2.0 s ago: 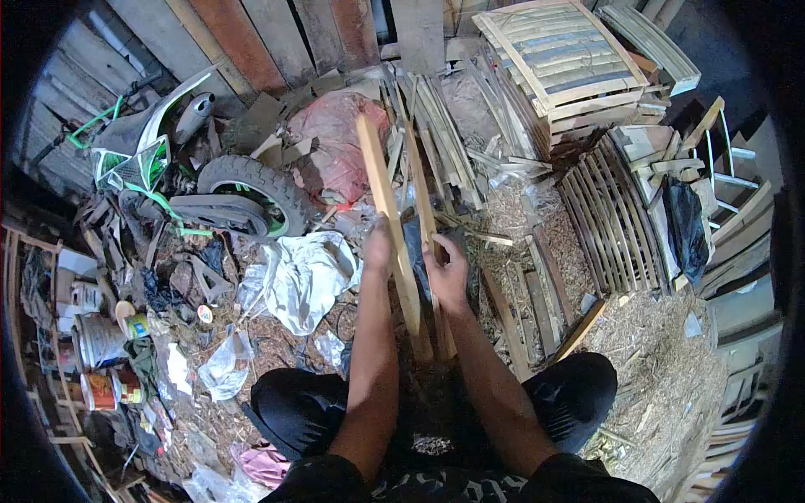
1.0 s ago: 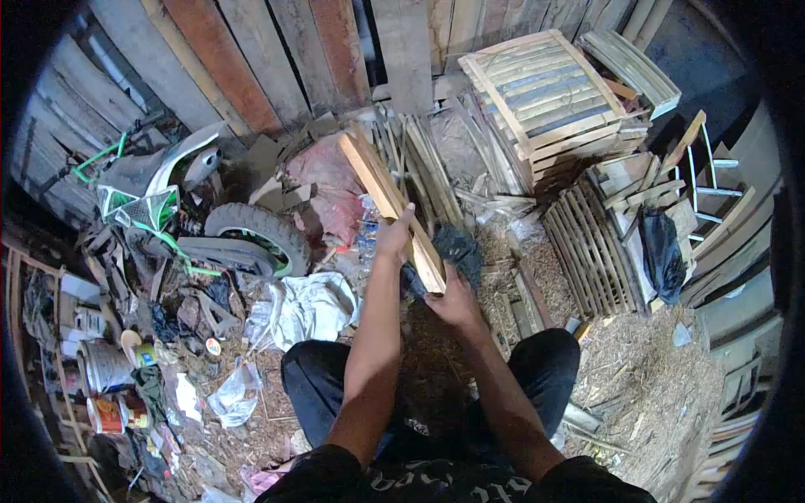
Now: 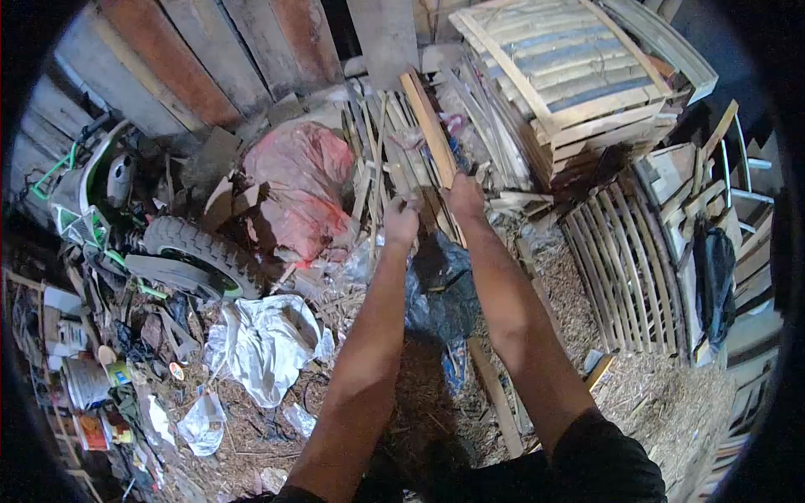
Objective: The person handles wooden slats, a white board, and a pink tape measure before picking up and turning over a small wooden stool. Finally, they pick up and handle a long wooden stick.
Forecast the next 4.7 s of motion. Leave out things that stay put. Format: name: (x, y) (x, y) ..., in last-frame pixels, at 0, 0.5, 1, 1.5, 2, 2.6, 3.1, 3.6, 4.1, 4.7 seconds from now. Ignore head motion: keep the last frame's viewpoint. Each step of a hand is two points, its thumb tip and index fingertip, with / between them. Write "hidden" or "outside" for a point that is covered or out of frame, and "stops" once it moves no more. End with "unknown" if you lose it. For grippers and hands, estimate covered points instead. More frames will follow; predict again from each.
pair of light brown wooden slats: (439, 148) (453, 163) stops
bundle of slats with a blue-edged one: (506, 384) (506, 384) (506, 384) (510, 389) (527, 375) (520, 369) (509, 358) (481, 328) (454, 224) (430, 170)
left hand: (413, 200)/(415, 195) (428, 229)/(428, 230) (511, 289)/(506, 278) (499, 372)/(485, 347) (514, 366)/(505, 354) (512, 366)/(500, 355) (490, 338)/(485, 327) (470, 328)/(472, 324) (438, 273)/(449, 276) (423, 179)/(424, 168)
right hand: (444, 192)/(460, 183) (469, 202)/(482, 192) (535, 294)/(556, 274) (521, 378)/(545, 359) (530, 372)/(564, 353) (530, 372)/(544, 363) (511, 391)/(528, 376) (486, 371)/(502, 355) (454, 257)/(474, 230) (445, 173)/(446, 167)

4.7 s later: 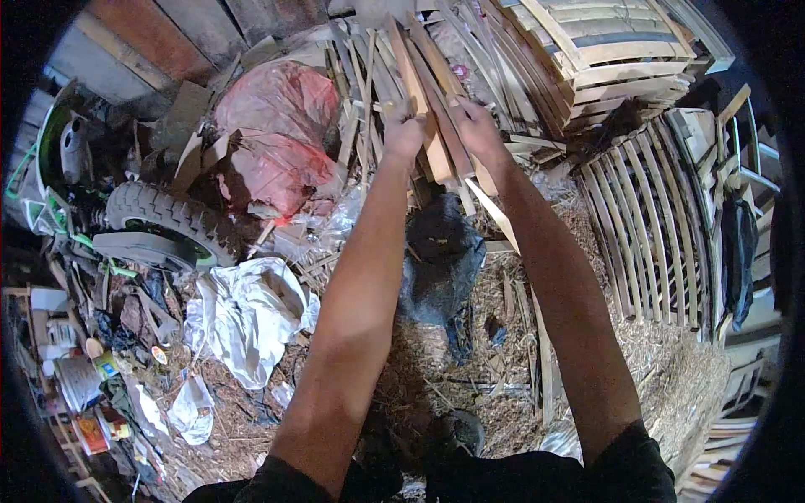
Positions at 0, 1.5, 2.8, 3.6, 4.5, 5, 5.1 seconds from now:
thin yellowish wooden slat: (496, 214) (484, 259) (475, 100) hidden hidden hidden hidden
left hand: (424, 114)/(423, 103) (471, 240)/(479, 235) (491, 273)/(488, 268) outside (605, 436)/(607, 422) (608, 430)/(602, 427) (615, 429)/(601, 424)
right hand: (451, 107)/(451, 102) (490, 317)/(495, 294) (562, 302)/(569, 292) outside (613, 449)/(604, 452) (610, 432)/(605, 441) (608, 432)/(605, 439)

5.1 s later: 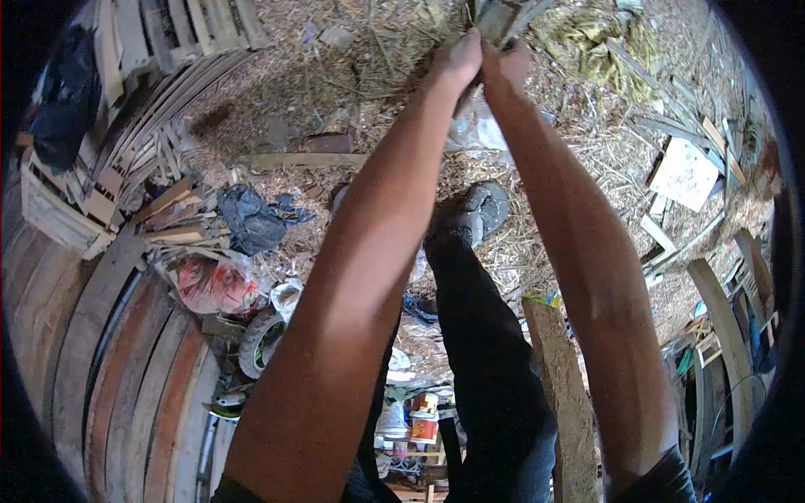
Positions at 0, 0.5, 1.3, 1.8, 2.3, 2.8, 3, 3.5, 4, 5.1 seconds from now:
bundle of gray wood scraps and sticks: (496, 28) (514, 69) (197, 307) (188, 306) (159, 239) (157, 211) (157, 211) (157, 211) (157, 211) hidden
left hand: (472, 28)/(467, 37) (425, 80)/(471, 91) (193, 353)/(209, 324) (194, 332)/(196, 310) (147, 295)/(152, 269) (178, 289)/(183, 282) (159, 338)/(169, 336) (149, 451)/(150, 447) unknown
right hand: (478, 36)/(503, 35) (494, 97)/(496, 93) (196, 383)/(186, 345) (180, 346)/(173, 325) (148, 260)/(144, 246) (153, 249)/(154, 245) (136, 304)/(140, 295) (110, 490)/(115, 490) unknown

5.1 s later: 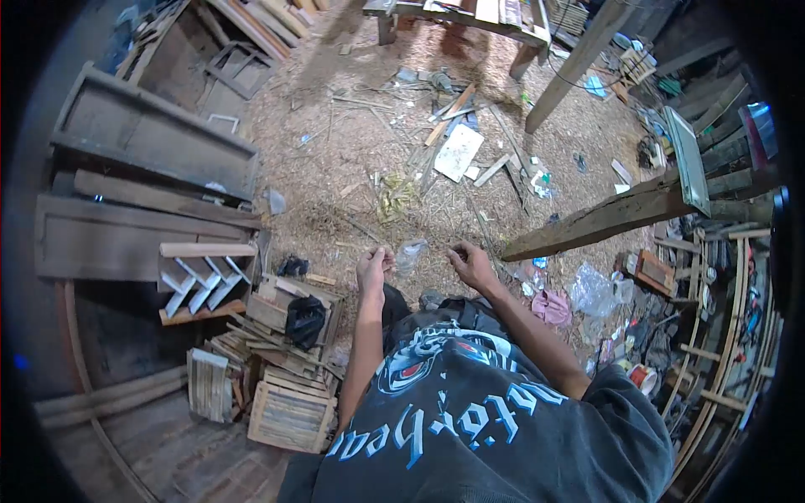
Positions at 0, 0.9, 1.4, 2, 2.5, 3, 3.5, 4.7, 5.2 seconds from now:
stained white board: (458, 152) (458, 152) (458, 152) (452, 158) (456, 162) (459, 161) (461, 107) (418, 119) (278, 283)
left hand: (380, 246)/(385, 247) (423, 170)/(424, 175) (429, 167)/(426, 168) (442, 164)/(437, 153) (442, 165)/(438, 164) (436, 175)/(434, 173) (426, 122)/(425, 120) (409, 167)/(389, 167) (310, 315)/(297, 327)
right hand: (450, 251)/(453, 250) (484, 192)/(485, 196) (468, 179)/(474, 184) (453, 171)/(466, 176) (464, 174)/(466, 184) (476, 189)/(468, 196) (478, 152)/(475, 156) (472, 130)/(467, 145) (327, 228)/(336, 237)

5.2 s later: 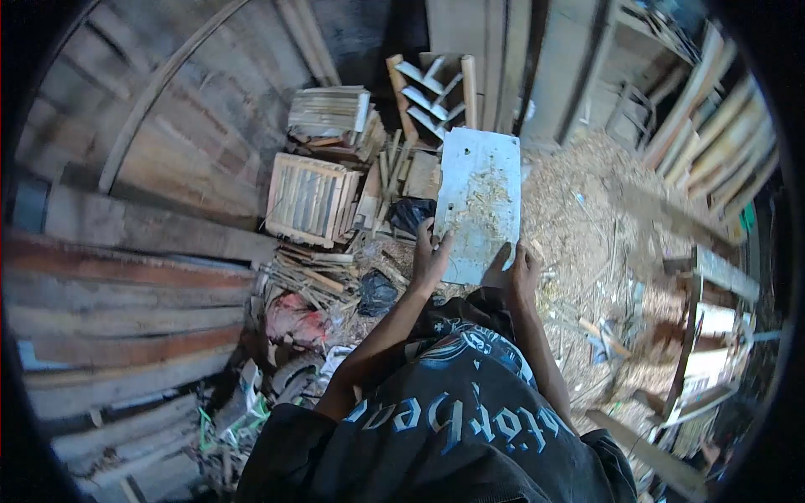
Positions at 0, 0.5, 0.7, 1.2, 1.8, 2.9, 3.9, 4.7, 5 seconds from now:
stained white board: (478, 205) (442, 203) (453, 184) (424, 172) (392, 170) (416, 166) (428, 160) (428, 160) hidden
left hand: (452, 233)/(437, 219) (433, 210)/(422, 209) (446, 194)/(440, 196) (417, 191)/(406, 192) (374, 197)/(365, 193) (395, 189)/(390, 185) (506, 158)/(499, 159) (597, 209)/(596, 212) (628, 183)/(628, 185)
right hand: (522, 243)/(512, 249) (472, 200)/(474, 216) (483, 183)/(481, 198) (457, 163)/(455, 173) (422, 185)/(419, 188) (432, 196)/(436, 197) (550, 184)/(549, 194) (608, 247)/(604, 252) (635, 232)/(629, 232)

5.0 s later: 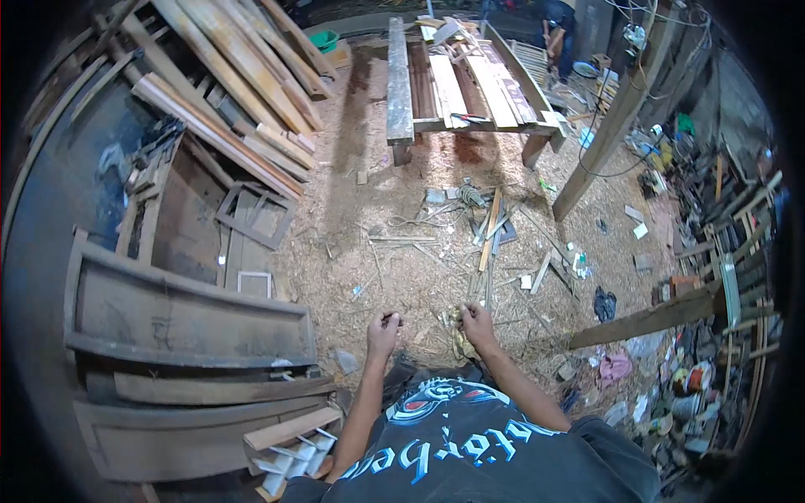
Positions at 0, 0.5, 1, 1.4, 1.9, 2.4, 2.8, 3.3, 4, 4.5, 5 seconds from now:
left hand: (396, 314)/(397, 312) (394, 297)/(395, 296) (403, 269)/(406, 270) (436, 230)/(437, 232) (459, 211)/(460, 214) (456, 195)/(455, 197) (463, 245)/(460, 247) (482, 237)/(480, 238) (482, 249)/(479, 250) (481, 248)/(481, 248) (480, 254)/(481, 255)
right hand: (459, 308)/(457, 313) (455, 310)/(453, 314) (465, 273)/(462, 279) (488, 237)/(486, 245) (498, 235)/(494, 240) (484, 217)/(491, 223) (477, 246)/(491, 248) (483, 253)/(489, 254) (486, 255)/(491, 258) (491, 253)/(488, 256) (485, 253)/(489, 255)

